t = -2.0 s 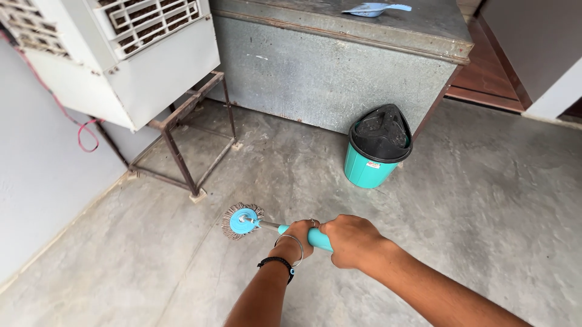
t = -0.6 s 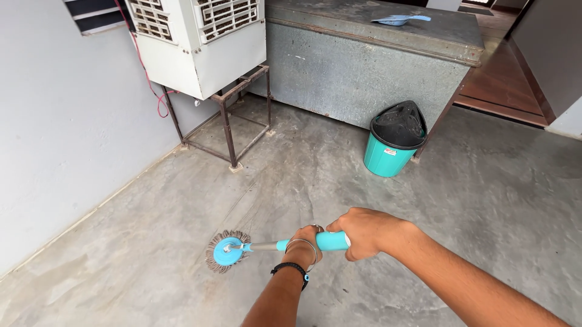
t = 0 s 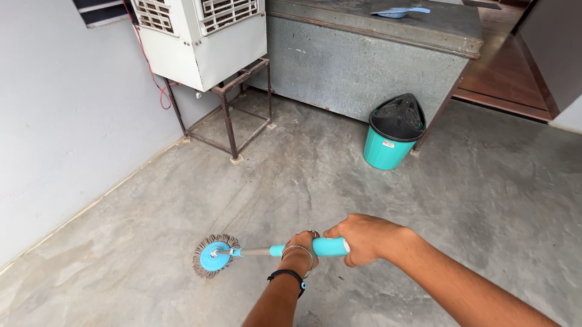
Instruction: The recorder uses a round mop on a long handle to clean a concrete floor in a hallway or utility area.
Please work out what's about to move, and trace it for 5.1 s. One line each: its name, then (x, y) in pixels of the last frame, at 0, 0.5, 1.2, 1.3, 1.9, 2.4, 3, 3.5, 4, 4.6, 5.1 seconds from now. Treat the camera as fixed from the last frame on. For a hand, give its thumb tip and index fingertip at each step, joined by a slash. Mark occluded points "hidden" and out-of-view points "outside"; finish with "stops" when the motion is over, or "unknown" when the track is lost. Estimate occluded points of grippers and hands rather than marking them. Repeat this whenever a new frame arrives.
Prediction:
turquoise round mop with long handle: (262, 252) (290, 263) (343, 240) (349, 239) (343, 246) (327, 267) (260, 311) outside outside outside outside
left hand: (308, 261)/(317, 242) (336, 270)/(345, 253) (382, 258)/(397, 247) (386, 263)/(401, 248) (379, 271)/(391, 254) (366, 287)/(376, 266) (307, 321)/(319, 297) outside outside outside outside
right hand: (356, 261)/(327, 238) (393, 272)/(364, 248) (442, 273)/(419, 242) (445, 275)/(423, 244) (433, 277)/(422, 259) (414, 293)/(414, 283) outside/(347, 314) outside outside outside outside

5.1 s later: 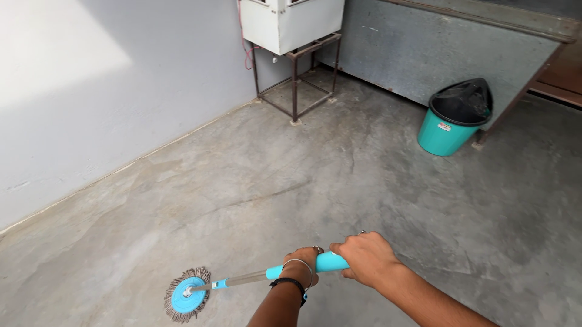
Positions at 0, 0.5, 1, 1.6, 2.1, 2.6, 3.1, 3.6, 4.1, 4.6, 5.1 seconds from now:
turquoise round mop with long handle: (256, 276) (326, 264) (353, 262) (294, 301) outside outside outside outside outside outside outside
left hand: (308, 279)/(318, 260) (369, 288)/(386, 273) (394, 296)/(408, 282) outside/(355, 313) outside outside outside outside outside outside outside
right hand: (348, 276)/(338, 252) (422, 306)/(416, 276) (444, 318)/(443, 294) outside outside outside outside outside outside outside outside

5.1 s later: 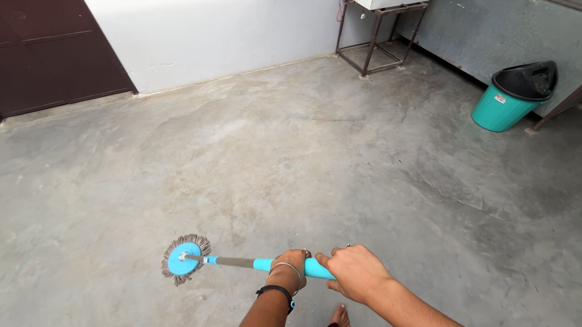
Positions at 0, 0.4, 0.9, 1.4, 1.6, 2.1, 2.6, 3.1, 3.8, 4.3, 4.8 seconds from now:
turquoise round mop with long handle: (245, 263) (238, 286) (278, 272) (344, 227) (364, 213) (396, 177) (417, 165) (448, 156) (484, 172) (509, 200) (491, 223)
left hand: (295, 278)/(307, 262) (291, 293)/(302, 277) (325, 272)/(337, 257) (387, 223)/(394, 209) (405, 215)/(411, 202) (430, 187)/(439, 175) (457, 187)/(469, 176) (482, 185)/(500, 177) (511, 212)/(530, 209) (537, 237)/(557, 232) (517, 247)/(536, 241)
right hand: (331, 288)/(322, 259) (331, 301)/(318, 270) (372, 276)/(357, 249) (432, 224)/(419, 201) (449, 215)/(439, 194) (473, 187)/(473, 172) (500, 184)/(501, 171) (524, 185)/(534, 174) (556, 219)/(568, 205) outside outside

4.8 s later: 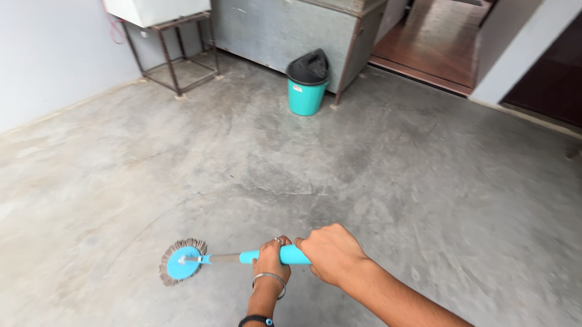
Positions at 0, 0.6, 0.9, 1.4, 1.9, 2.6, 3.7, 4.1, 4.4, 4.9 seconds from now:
turquoise round mop with long handle: (233, 259) outside outside outside outside outside (276, 295) (275, 253) (278, 233) (292, 204)
left hand: (278, 263)/(289, 250) (204, 317)/(214, 297) outside outside outside outside (323, 261)/(327, 239) (321, 227)/(323, 208) (320, 212)/(323, 197) (324, 191)/(324, 176)
right hand: (322, 257)/(307, 248) (245, 306)/(226, 297) outside outside outside outside (373, 251)/(348, 234) (364, 210)/(344, 198) (359, 196)/(339, 185) (362, 169)/(350, 161)

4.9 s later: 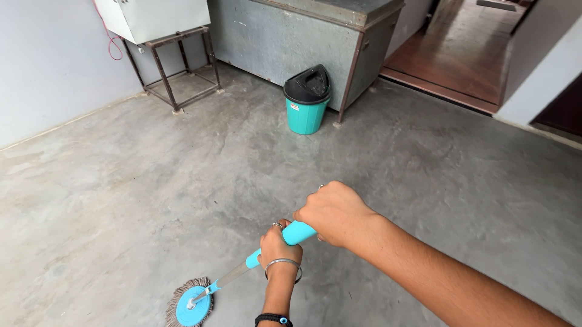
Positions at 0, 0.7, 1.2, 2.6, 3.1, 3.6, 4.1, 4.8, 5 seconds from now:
turquoise round mop with long handle: (239, 270) (296, 205) (314, 159) (358, 99) (363, 78) (362, 68) (361, 71) (331, 92) (325, 98)
left hand: (289, 247)/(291, 228) (330, 193)/(332, 179) (346, 154)/(348, 143) (378, 106)/(382, 97) (384, 86)/(389, 78) (386, 79)/(392, 72) (383, 81)/(388, 74) (351, 101)/(354, 94) (343, 105)/(346, 99)
right hand: (325, 233)/(311, 222) (367, 170)/(356, 164) (379, 128)/(370, 122) (411, 78)/(403, 75) (413, 60)/(409, 60) (407, 54)/(402, 49) (405, 56)/(402, 51) (377, 79)/(369, 72) (370, 84)/(361, 77)

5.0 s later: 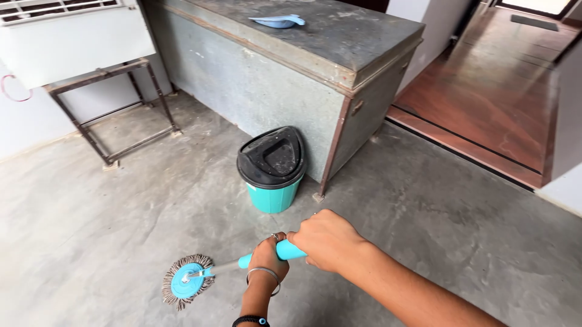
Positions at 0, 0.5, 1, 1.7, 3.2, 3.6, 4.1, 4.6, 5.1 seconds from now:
turquoise round mop with long handle: (232, 266) (220, 258) (219, 219) (252, 193) (369, 209) (399, 185) (418, 164) (438, 157) (467, 152)
left hand: (277, 258)/(286, 240) (265, 247)/(273, 229) (268, 205)/(274, 192) (295, 204)/(305, 192) (413, 219)/(423, 209) (442, 194)/(452, 187) (463, 177)/(472, 168) (478, 167)/(487, 159) (498, 164)/(507, 156)
right hand: (312, 261)/(300, 238) (297, 244)/(285, 225) (293, 188)/(284, 180) (321, 192)/(311, 182) (465, 212)/(453, 201) (497, 182)/(480, 169) (515, 161)/(508, 149) (535, 148)/(524, 138) (559, 147)/(552, 140)

